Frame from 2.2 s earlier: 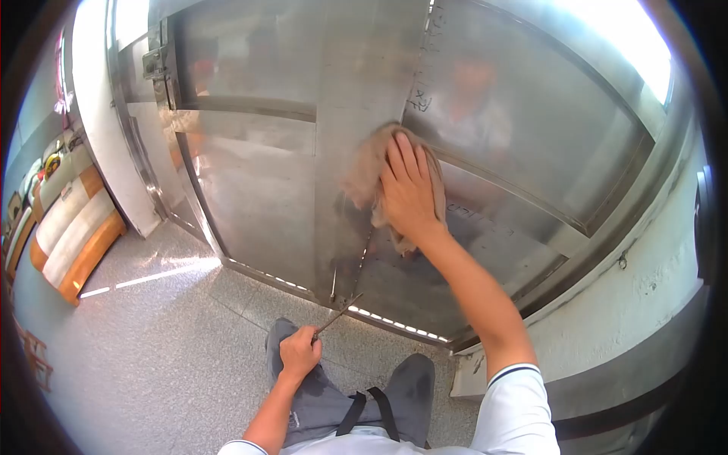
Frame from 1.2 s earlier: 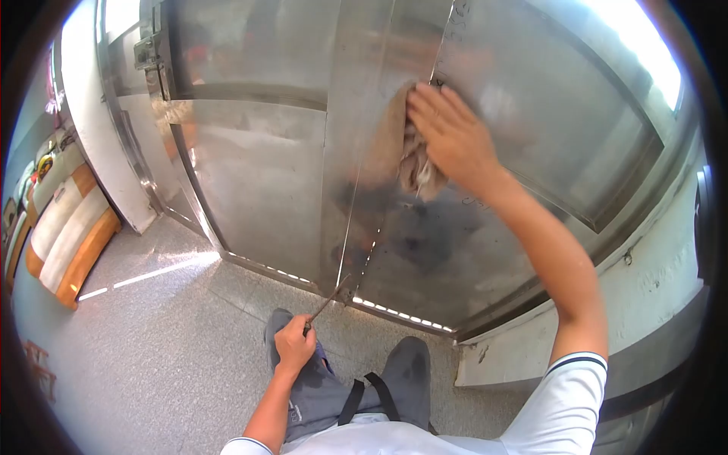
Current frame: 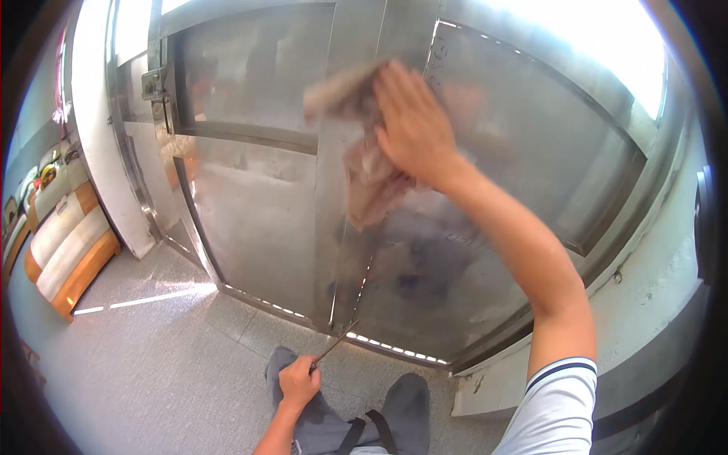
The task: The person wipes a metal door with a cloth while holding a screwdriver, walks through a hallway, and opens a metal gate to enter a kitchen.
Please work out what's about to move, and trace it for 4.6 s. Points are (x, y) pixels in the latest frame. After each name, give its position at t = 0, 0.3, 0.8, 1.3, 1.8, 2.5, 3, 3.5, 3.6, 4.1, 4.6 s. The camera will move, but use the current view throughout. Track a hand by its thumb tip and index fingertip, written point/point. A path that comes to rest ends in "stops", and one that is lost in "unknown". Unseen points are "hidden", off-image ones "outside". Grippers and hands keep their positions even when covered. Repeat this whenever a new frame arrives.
beige cleaning cloth: (366, 136) (397, 95) (373, 146) (391, 79) (409, 76) (365, 213) (371, 205) (351, 260) (355, 263) (357, 258) (372, 305)
right hand: (389, 118)/(381, 85) (410, 55)/(396, 23) (397, 116)/(389, 81) outside outside (356, 224)/(351, 192) (376, 198)/(366, 170) (359, 269)/(356, 249) (364, 269)/(359, 249) (363, 269)/(359, 247) (390, 290)/(394, 274)

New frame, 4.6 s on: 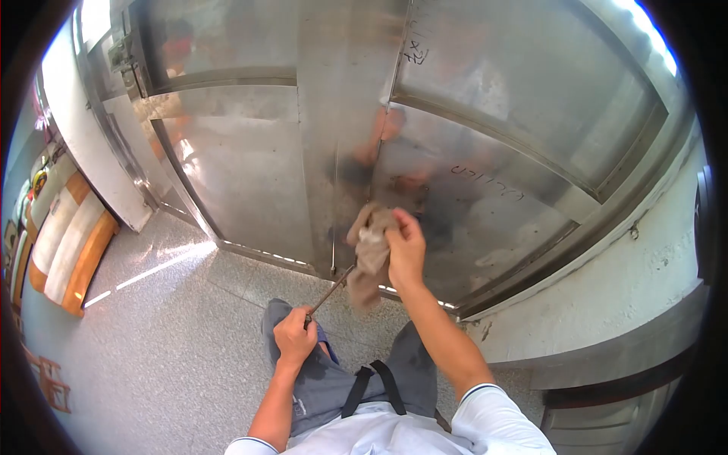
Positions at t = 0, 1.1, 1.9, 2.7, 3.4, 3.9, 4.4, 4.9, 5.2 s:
beige cleaning cloth: (371, 248) (355, 326) (405, 355) (530, 223) (517, 229) (542, 249) (554, 243) (504, 273) (533, 260)
black-handled screwdriver: (328, 295) (313, 300) (341, 314) (317, 297) (265, 295) (254, 294) (263, 292) (258, 294) (268, 290)
left hand: (310, 320)/(310, 311) (324, 319)/(320, 314) (355, 330)/(357, 333) (330, 320)/(330, 320) (287, 315)/(289, 314) (278, 316)/(279, 316) (283, 315)/(285, 315) (280, 316)/(281, 316) (288, 315)/(289, 315)
right hand: (390, 231)/(393, 213) (377, 319)/(368, 312) (434, 343)/(417, 336) (505, 223)/(516, 209) (509, 223)/(528, 206) (541, 246)/(555, 236) (555, 233)/(576, 223) (512, 266)/(528, 258) (542, 255)/(551, 242)

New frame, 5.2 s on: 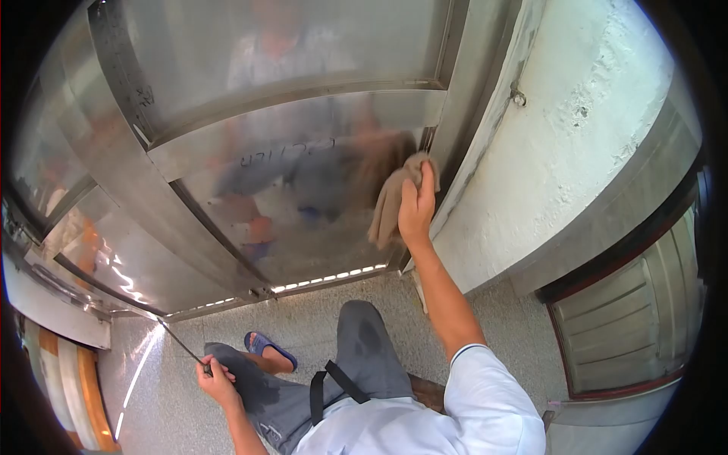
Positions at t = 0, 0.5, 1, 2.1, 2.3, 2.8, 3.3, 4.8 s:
beige cleaning cloth: (403, 193) (328, 190) (394, 165) (230, 194) (222, 199) (263, 190) (205, 204) (206, 201)
black-handled screwdriver: (185, 347) (192, 344) (186, 351) (191, 355) (189, 352) (195, 354) (195, 358) (199, 353)
right hand: (409, 183)/(418, 162) (316, 198)/(316, 173) (357, 164)/(362, 155) (213, 222)/(214, 203) (223, 225)/(221, 207) (239, 221)/(235, 194) (197, 228)/(200, 219) (203, 220)/(187, 198)

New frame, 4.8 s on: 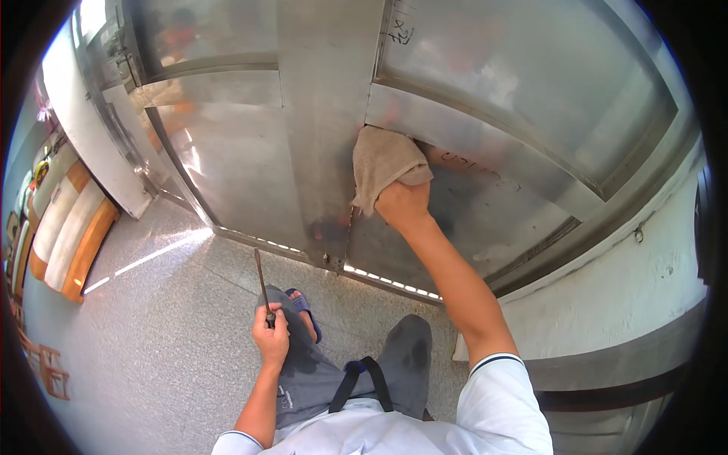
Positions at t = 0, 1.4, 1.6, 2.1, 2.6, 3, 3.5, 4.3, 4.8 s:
beige cleaning cloth: (387, 163) (414, 177) (474, 213) (421, 190) (392, 217) (372, 184) (367, 216) (383, 194) (520, 244)
right hand: (369, 176)/(372, 147) (399, 194)/(403, 167) (460, 221)/(473, 201) (390, 203)/(401, 179) (387, 233)/(392, 201) (353, 199)/(362, 177) (352, 230)/(354, 211) (383, 211)/(383, 184) (488, 237)/(505, 230)

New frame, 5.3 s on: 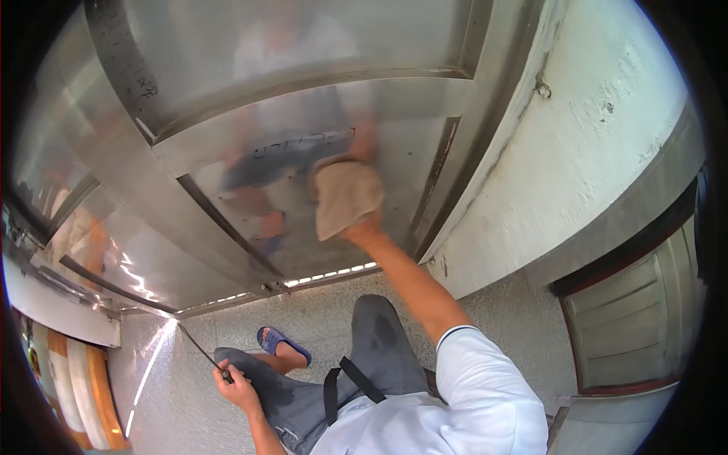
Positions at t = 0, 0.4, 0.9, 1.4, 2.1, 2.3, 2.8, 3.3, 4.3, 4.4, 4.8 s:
beige cleaning cloth: (347, 196) (410, 206) (349, 207) (390, 221) (278, 238) (309, 192) (294, 251) (258, 219) (338, 229) (340, 244) (354, 186)
black-handled screwdriver: (206, 354) (206, 349) (209, 352) (209, 351) (214, 357) (218, 355) (218, 359) (220, 359) (220, 362) (220, 363) (220, 353)
right hand: (327, 215)/(332, 185) (384, 210)/(399, 188) (313, 224)/(321, 204) (374, 227)/(383, 208) (268, 252)/(263, 228) (291, 220)/(287, 198) (284, 261)/(276, 249) (256, 236)/(245, 222) (339, 246)/(329, 225) (336, 256)/(329, 235) (353, 200)/(349, 174)

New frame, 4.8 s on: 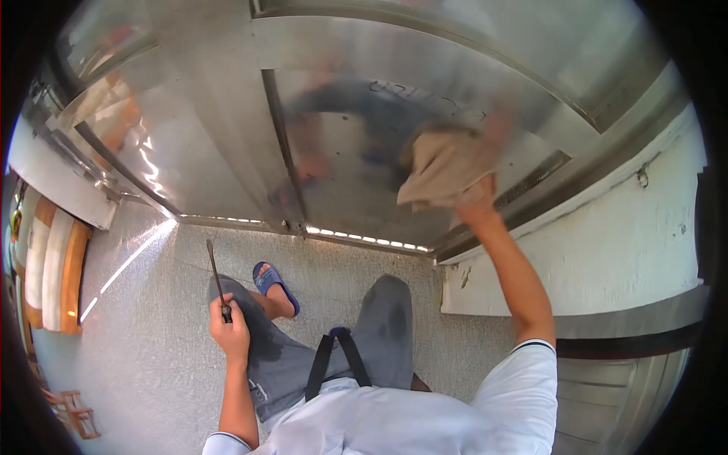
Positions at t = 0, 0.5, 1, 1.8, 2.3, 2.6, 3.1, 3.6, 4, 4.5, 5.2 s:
beige cleaning cloth: (446, 168) (397, 216) (413, 220) (356, 313) (384, 308) (494, 194) (417, 218) (451, 215) (439, 225) (425, 238) (399, 233)
black-handled screwdriver: (218, 282) (207, 290) (225, 278) (296, 293) (349, 289) (216, 269) (209, 270) (213, 271) (214, 271) (215, 273) (215, 277)
left hand: (230, 304)/(229, 299) (225, 310)/(223, 303) (234, 301)/(233, 295) (326, 306)/(318, 303) (369, 321)/(362, 293) (246, 289)/(247, 282) (234, 288)/(234, 284) (236, 290)/(236, 287) stops
right hand: (439, 182)/(447, 154) (382, 213)/(394, 197) (449, 221)/(437, 212) (380, 313)/(357, 315) (398, 306)/(402, 283) (483, 198)/(511, 192) (415, 220)/(433, 215) (440, 215)/(463, 220) (448, 216)/(452, 215) (428, 233)/(436, 235) (413, 228)/(410, 224)

